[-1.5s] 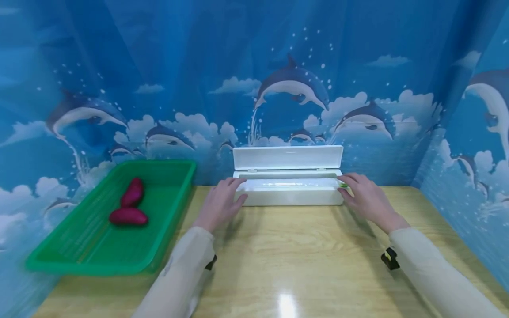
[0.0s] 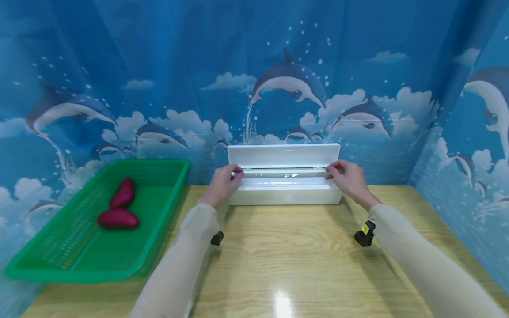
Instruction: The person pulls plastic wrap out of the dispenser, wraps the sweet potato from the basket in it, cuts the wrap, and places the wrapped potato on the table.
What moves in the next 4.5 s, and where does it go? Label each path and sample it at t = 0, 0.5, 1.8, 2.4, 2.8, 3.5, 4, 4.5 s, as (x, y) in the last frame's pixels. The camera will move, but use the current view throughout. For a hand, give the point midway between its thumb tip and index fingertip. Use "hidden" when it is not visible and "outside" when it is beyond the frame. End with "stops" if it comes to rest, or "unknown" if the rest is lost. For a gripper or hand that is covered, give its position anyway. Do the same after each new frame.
clear plastic wrap sheet: (285, 178) (284, 179) (286, 173) (285, 166) (285, 163) (286, 158) (287, 155) (286, 151)
left hand: (243, 173) (242, 176) (240, 156) (238, 149) (237, 144) (236, 137) (235, 132) (234, 126)
right hand: (328, 168) (328, 173) (332, 157) (335, 149) (336, 143) (339, 135) (340, 129) (342, 123)

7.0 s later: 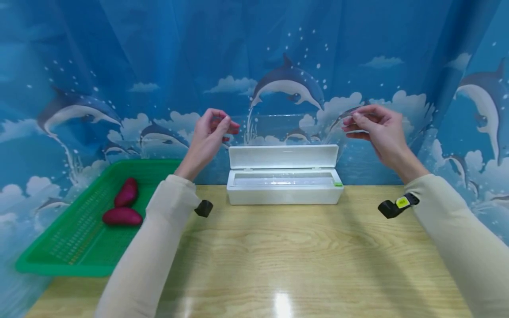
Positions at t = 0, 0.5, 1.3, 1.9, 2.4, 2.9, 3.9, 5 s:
clear plastic wrap sheet: (288, 143) (289, 162) (289, 199) (290, 226) (288, 230) (287, 231) (283, 229) (283, 229)
left hand: (230, 118) (227, 148) (229, 210) (247, 241) (249, 255) (251, 250) (190, 194) (138, 198)
right hand: (352, 113) (361, 146) (358, 210) (340, 233) (332, 251) (331, 242) (331, 239) (330, 243)

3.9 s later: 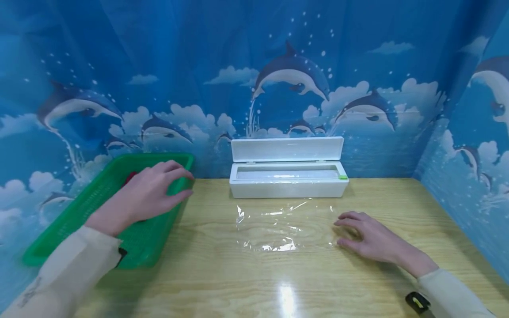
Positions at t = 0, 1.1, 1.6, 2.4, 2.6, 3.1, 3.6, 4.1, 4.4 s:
purple sweet potato: (127, 212) (127, 212) (127, 212) (132, 211) (132, 212) (141, 194) (148, 173) (165, 165) (176, 162)
left hand: (192, 189) (141, 194) (138, 205) (132, 212) (128, 213) (142, 197) (151, 174) (167, 168) (177, 166)

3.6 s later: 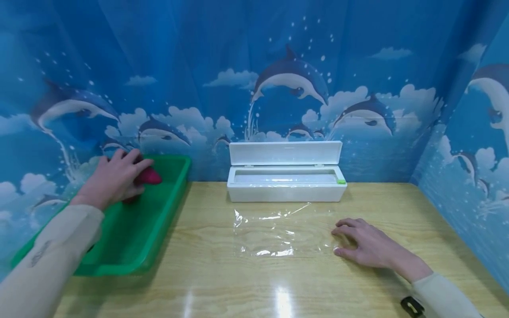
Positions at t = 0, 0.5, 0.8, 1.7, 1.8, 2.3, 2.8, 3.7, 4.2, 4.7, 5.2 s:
purple sweet potato: (144, 176) (162, 168) (173, 165) (221, 174) (225, 174) (262, 197) (286, 212) (291, 220) (286, 219) stops
left hand: (148, 176) (165, 171) (175, 169) (221, 176) (227, 178) (262, 200) (288, 213) (296, 222) (250, 254) (239, 253) (235, 243)
right hand: (332, 243) (332, 243) (332, 244) (333, 243) (333, 243) (334, 243) (333, 243) (333, 242) (337, 246) (338, 253) (341, 252)

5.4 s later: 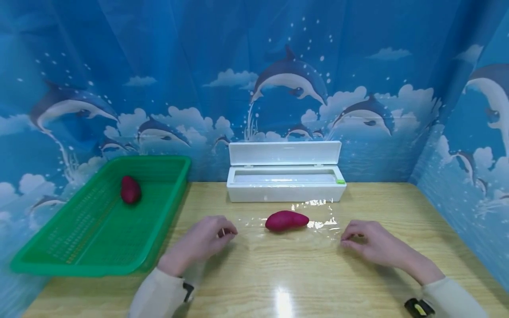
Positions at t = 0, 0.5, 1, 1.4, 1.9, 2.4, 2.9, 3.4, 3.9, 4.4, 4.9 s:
purple sweet potato: (286, 221) (286, 221) (286, 221) (286, 221) (287, 223) (286, 215) (286, 213) (286, 210) stops
clear plastic wrap sheet: (287, 223) (286, 216) (284, 213) (284, 213) (287, 218) (288, 213) (287, 212) (286, 208) (284, 204) (284, 203) (289, 204)
left hand: (235, 237) (237, 213) (237, 210) (234, 203) (280, 230) (278, 221) (277, 215) (277, 211) (274, 207) stops
right hand: (341, 246) (337, 220) (332, 213) (330, 214) (329, 217) (338, 209) (309, 217) (297, 212) (294, 205) (294, 202) (317, 198)

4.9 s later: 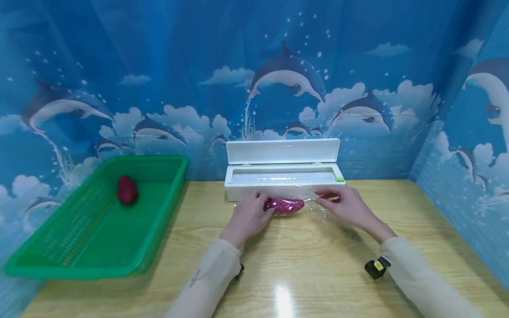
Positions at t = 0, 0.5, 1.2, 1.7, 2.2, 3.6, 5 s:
green slide cutter: (340, 178) (340, 178) (340, 178) (340, 178) (339, 179) (329, 179) (314, 178)
left hand: (271, 205) (280, 197) (323, 177) (337, 178) (335, 178) (325, 179) (314, 183)
right hand: (316, 197) (337, 178) stops

